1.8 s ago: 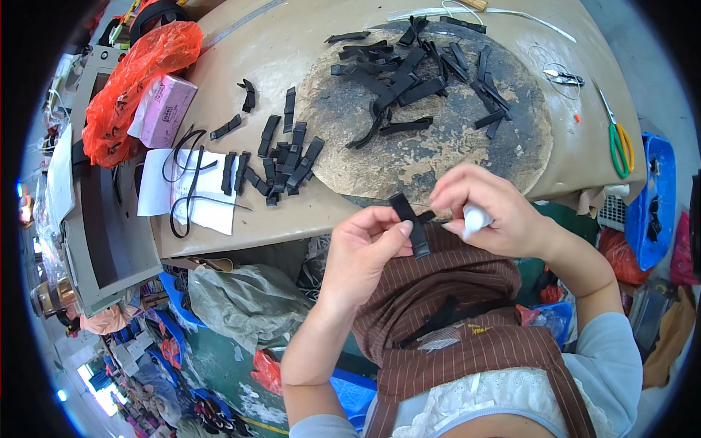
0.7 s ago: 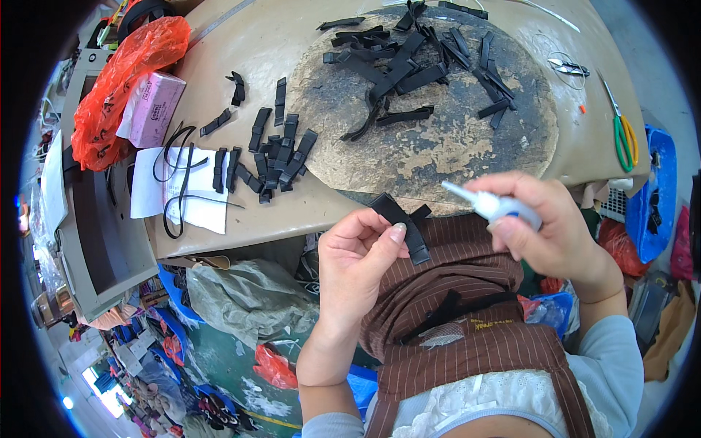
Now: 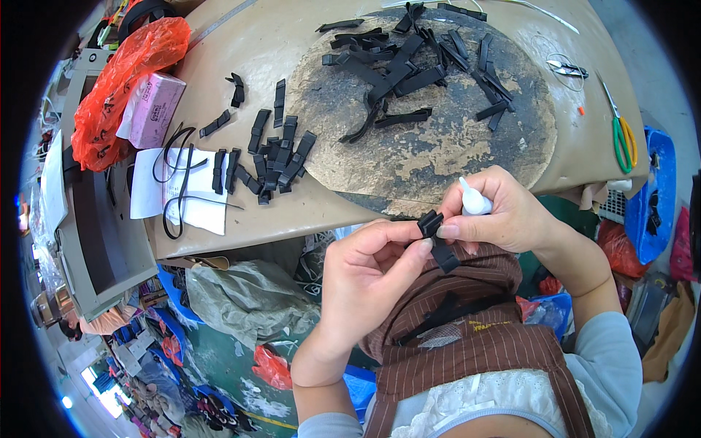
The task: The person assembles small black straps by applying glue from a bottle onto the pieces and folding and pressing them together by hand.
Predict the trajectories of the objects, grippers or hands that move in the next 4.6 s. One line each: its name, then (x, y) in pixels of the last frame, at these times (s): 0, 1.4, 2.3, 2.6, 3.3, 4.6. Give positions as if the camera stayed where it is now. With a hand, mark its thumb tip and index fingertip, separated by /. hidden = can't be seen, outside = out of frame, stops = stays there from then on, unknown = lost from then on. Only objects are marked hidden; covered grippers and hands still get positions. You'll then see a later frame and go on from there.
small white glue bottle: (474, 199) (476, 246) (496, 231) (519, 191) (515, 118) (467, 169)
black ribbon bow strap: (437, 239) (411, 243) (406, 239) (391, 219) (311, 135) hidden
wide black ribbon strap: (366, 123) (366, 123) (366, 123) (366, 123) (366, 123) (422, 201)
narrow black ribbon strip: (492, 111) (492, 111) (492, 111) (492, 111) (494, 115) (412, 215)
left hand: (422, 247)/(421, 232) (405, 249)/(403, 229) (406, 246)/(401, 226) (387, 218)/(386, 207) (333, 155)/(327, 135) (424, 218)/(415, 187)
right hand: (445, 236)/(445, 229) (473, 273)/(462, 237) (496, 260)/(476, 236) (519, 202)/(503, 189) (511, 118)/(509, 108) (440, 203)/(442, 198)

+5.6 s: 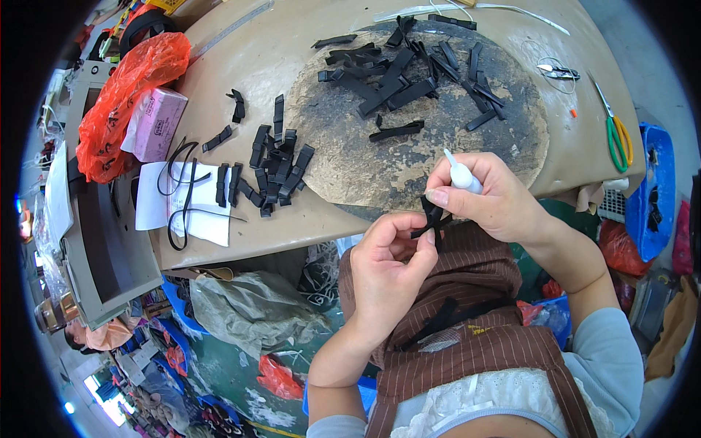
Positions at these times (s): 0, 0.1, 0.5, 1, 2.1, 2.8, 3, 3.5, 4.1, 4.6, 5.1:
small white glue bottle: (463, 176) (468, 175) (458, 193) (462, 253) (475, 229) (473, 186) (454, 200) (463, 193) (458, 197) (471, 245) (469, 248)
wide black ribbon strap: (434, 221) (430, 224) (416, 218) (413, 236) (403, 233) (416, 243) (427, 245) (440, 236) (440, 244) (410, 241) (414, 246)
narrow black ribbon strip: (429, 226) (425, 224) (410, 225) (419, 237) (410, 217) (430, 230) (433, 236) (427, 233) (436, 237) (404, 234) (402, 240)
left hand: (425, 235)/(423, 219) (426, 230)/(421, 215) (413, 232)/(405, 213) (408, 234)/(411, 228) (397, 234)/(395, 226) (407, 245)/(405, 235) (424, 247)/(419, 225) (407, 247)/(414, 228) (423, 248)/(423, 226) (402, 242)/(403, 223) (405, 252)/(402, 225)
right hand: (436, 197)/(426, 196) (438, 193)/(428, 192) (432, 221)/(429, 217) (447, 241)/(438, 240) (467, 247)/(462, 215) (455, 217)/(452, 206) (440, 234)/(443, 232) (440, 235)/(448, 229) (442, 236)/(444, 228) (467, 269)/(451, 233) (463, 272)/(454, 240)

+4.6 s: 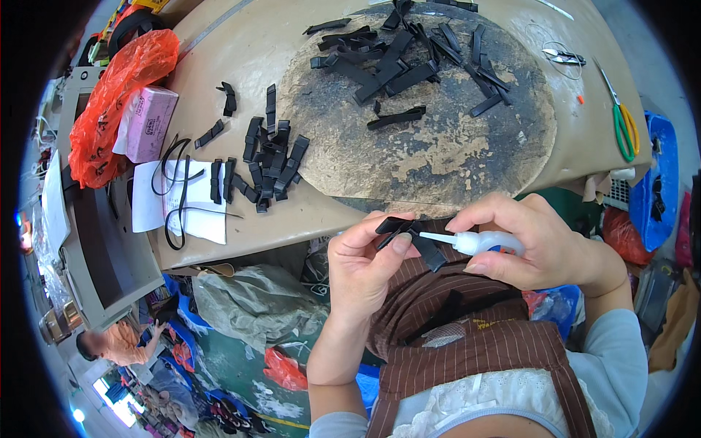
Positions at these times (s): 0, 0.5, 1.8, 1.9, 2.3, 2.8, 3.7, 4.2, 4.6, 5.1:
small white glue bottle: (480, 242) (478, 246) (545, 103) (525, 82) (531, 79) (529, 153) (466, 175) (475, 232) (473, 218) (476, 215)
wide black ribbon strap: (414, 237) (419, 242) (324, 188) (308, 173) stops
narrow black ribbon strip: (407, 230) (406, 237) (317, 183) (306, 167) (308, 178) stops
wide black ribbon strap: (396, 117) (396, 117) (396, 117) (396, 117) (396, 117) (409, 191) (425, 205) (424, 217) (400, 214) (402, 216)
narrow black ribbon strip: hidden hidden hidden hidden (503, 71) (470, 188) (417, 208) (429, 218) (410, 201) (414, 203)
left hand: (405, 238)/(405, 217) (409, 249)/(404, 220) (316, 191)/(315, 180) (298, 183)/(288, 169) (385, 124)/(392, 107) (412, 211)/(405, 180) (422, 215)/(415, 190) (416, 213)/(420, 211) (395, 217)/(393, 208) (399, 219)/(395, 208)
right hand: (475, 267)/(458, 229) (471, 271)/(461, 237) (522, 111)/(517, 97) (512, 85)/(515, 77) (513, 82)/(515, 77) (489, 182)/(481, 162) (440, 206)/(438, 198) (448, 225)/(444, 218) (471, 234)/(455, 204) (472, 232)/(464, 209)

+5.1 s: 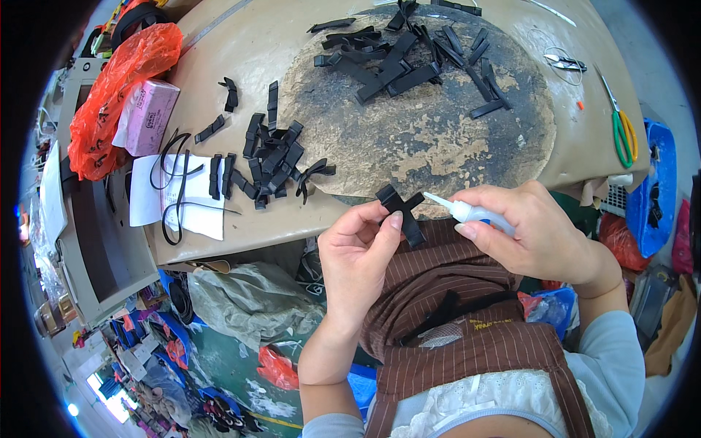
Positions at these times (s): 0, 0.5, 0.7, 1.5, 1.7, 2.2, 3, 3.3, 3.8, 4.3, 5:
small white glue bottle: (475, 215) (462, 187) (469, 184) (469, 185) (480, 227) (475, 241) (500, 189) (562, 130) (509, 119) (523, 127) (468, 173)
wide black ribbon strap: (401, 215) (431, 229) (436, 231) (436, 230) (410, 228) (406, 239) (396, 217) (324, 158) (303, 130) stops
narrow black ribbon strip: (413, 201) (435, 223) (439, 219) (427, 225) (400, 224) (390, 238) (384, 213) (320, 153) hidden hidden hidden
wide black ribbon strap: (379, 83) (379, 83) (379, 83) (379, 83) (379, 83) (379, 83) (379, 83) (379, 83) (379, 83) (396, 159) (420, 197)
narrow black ribbon strip: (486, 108) (486, 108) (486, 108) (486, 108) (486, 108) (486, 108) (486, 108) (486, 108) (483, 104) (493, 115) (416, 210)
left hand: (398, 218)/(394, 206) (426, 230)/(425, 217) (420, 238)/(421, 216) (423, 234)/(420, 217) (403, 236)/(397, 218) (403, 246)/(394, 224) (394, 221)/(383, 201) (326, 161)/(323, 160) (409, 107)/(412, 93) (392, 159)/(393, 141) (428, 227)/(413, 188)
right hand: (471, 231)/(463, 208) (445, 223)/(443, 220) (445, 227)/(447, 219) (451, 222)/(448, 210) (478, 253)/(461, 217) (471, 265)/(460, 230) (501, 209)/(481, 184) (538, 129)/(533, 115) (504, 122)/(502, 108) (512, 131)/(509, 119) (437, 199)/(440, 194)

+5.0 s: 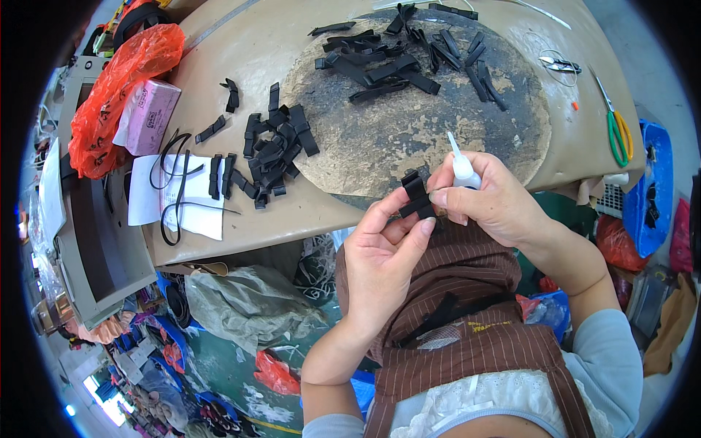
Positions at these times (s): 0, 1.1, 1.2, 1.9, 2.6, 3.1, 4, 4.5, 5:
small white glue bottle: (464, 171) (484, 225) (475, 245) (470, 224) (472, 223) (457, 190) (464, 192) (479, 216) (468, 229)
wide black ribbon strap: (418, 196) (436, 228) (425, 231) (404, 214) (403, 214) (434, 230) (432, 226) (404, 224) (398, 232)
narrow black ribbon strip: (414, 207) (422, 219) (429, 226) (419, 203) (419, 202) (441, 224) (437, 227) (411, 221) (403, 228)
left hand: (426, 225)/(411, 187) (396, 218)/(403, 208) (408, 223)/(421, 219) (399, 220)/(398, 210) (400, 221)/(397, 207) (424, 236)/(425, 222) (426, 241)/(424, 222) (407, 236)/(398, 215) (403, 244)/(393, 221)
right hand: (435, 196)/(438, 192) (449, 221)/(444, 209) (449, 234)/(443, 227) (464, 242)/(458, 211) (468, 238)/(459, 209) (448, 220)/(443, 219) (448, 231)/(450, 223) (484, 228)/(462, 208) (468, 253)/(453, 217)

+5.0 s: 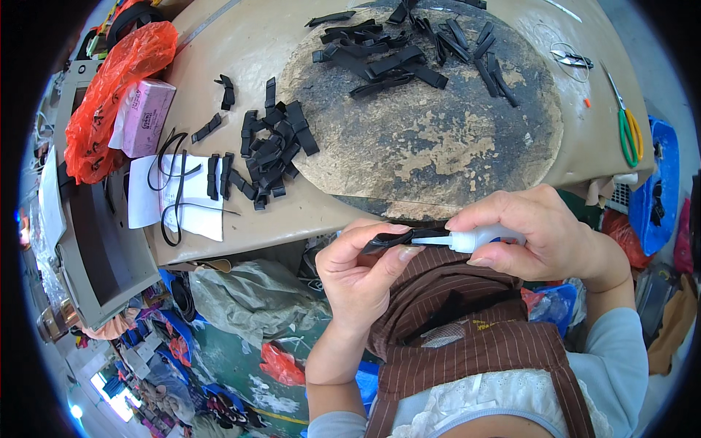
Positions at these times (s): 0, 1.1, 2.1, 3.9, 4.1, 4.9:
small white glue bottle: (476, 239) (533, 142) (540, 147) (479, 224) (487, 196) (478, 222)
wide black ribbon strap: (403, 238) (365, 193) (301, 153) stops
narrow black ribbon strip: (407, 235) (366, 194) hidden hidden hidden hidden
wide black ribbon strap: (381, 84) (381, 84) (416, 160) (429, 231) (401, 218) (410, 220)
narrow black ribbon strip: (507, 91) (507, 91) (492, 145) (435, 224) (412, 204) (420, 206)
left hand: (408, 251)/(397, 227) (367, 193)/(359, 175) (420, 181)/(414, 153) (414, 229)/(421, 221) (396, 220)/(394, 210) (402, 222)/(398, 218)
right hand: (476, 264)/(462, 226) (526, 149)/(517, 130) (510, 151)/(499, 138) (456, 230)/(446, 222) (482, 221)/(454, 191) (481, 240)/(459, 211)

